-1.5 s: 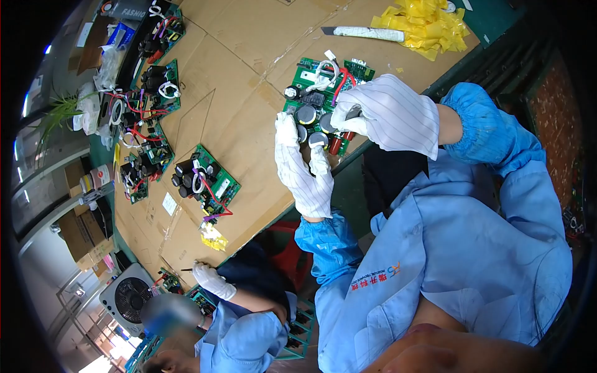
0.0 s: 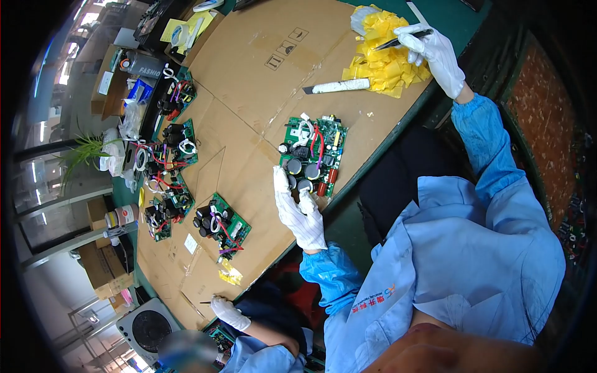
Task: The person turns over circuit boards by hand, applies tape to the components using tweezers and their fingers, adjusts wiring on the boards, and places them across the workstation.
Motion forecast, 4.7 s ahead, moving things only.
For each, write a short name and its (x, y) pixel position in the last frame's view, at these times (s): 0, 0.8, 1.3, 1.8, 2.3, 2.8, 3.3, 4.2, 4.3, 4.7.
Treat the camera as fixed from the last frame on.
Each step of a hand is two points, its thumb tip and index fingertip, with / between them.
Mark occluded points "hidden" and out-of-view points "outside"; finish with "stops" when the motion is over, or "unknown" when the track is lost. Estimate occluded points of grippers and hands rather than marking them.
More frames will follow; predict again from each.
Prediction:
green circuit board with capacitors and wires: (312, 155) (310, 155) (250, 126) (205, 124) stops
metal tweezers: (403, 39) (386, 78) (353, 95) (353, 94) (341, 127) (311, 103) hidden hidden hidden (318, 82)
left hand: (301, 191)/(279, 171) (326, 187)/(282, 167) (261, 133)/(231, 124) (267, 141)/(239, 133) (295, 201)/(279, 188) (251, 96)/(233, 89) (240, 89)/(230, 87) (252, 100)/(241, 92) (259, 109)/(248, 98) (292, 189)/(280, 177)
right hand: (407, 37)/(401, 34) (389, 82)/(382, 70) (355, 95)/(348, 88) (354, 93)/(349, 87) (338, 128)/(329, 123) (325, 118)/(307, 111) (316, 95)/(301, 75) (575, 147)/(583, 146) unknown

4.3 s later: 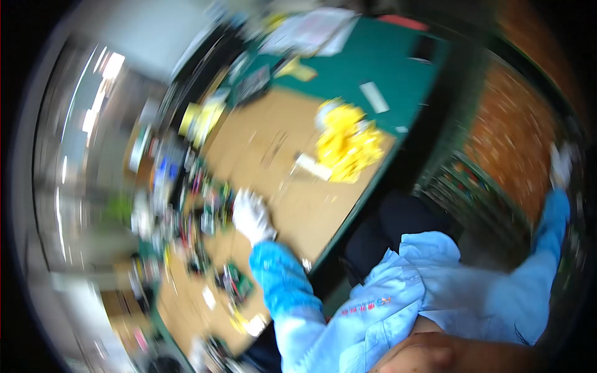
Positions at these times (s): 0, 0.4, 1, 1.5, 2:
green circuit board with capacitors and wires: hidden hidden (537, 128) (251, 138) (234, 160)
left hand: (256, 200)/(248, 192) (282, 257)/(272, 250) (283, 256)/(272, 249) (282, 258)/(271, 253) (280, 260)/(268, 256)
right hand: (554, 145)/(566, 140) (555, 139)/(563, 135) (555, 129)/(547, 123) (255, 122)/(255, 124) (268, 170)/(253, 161)

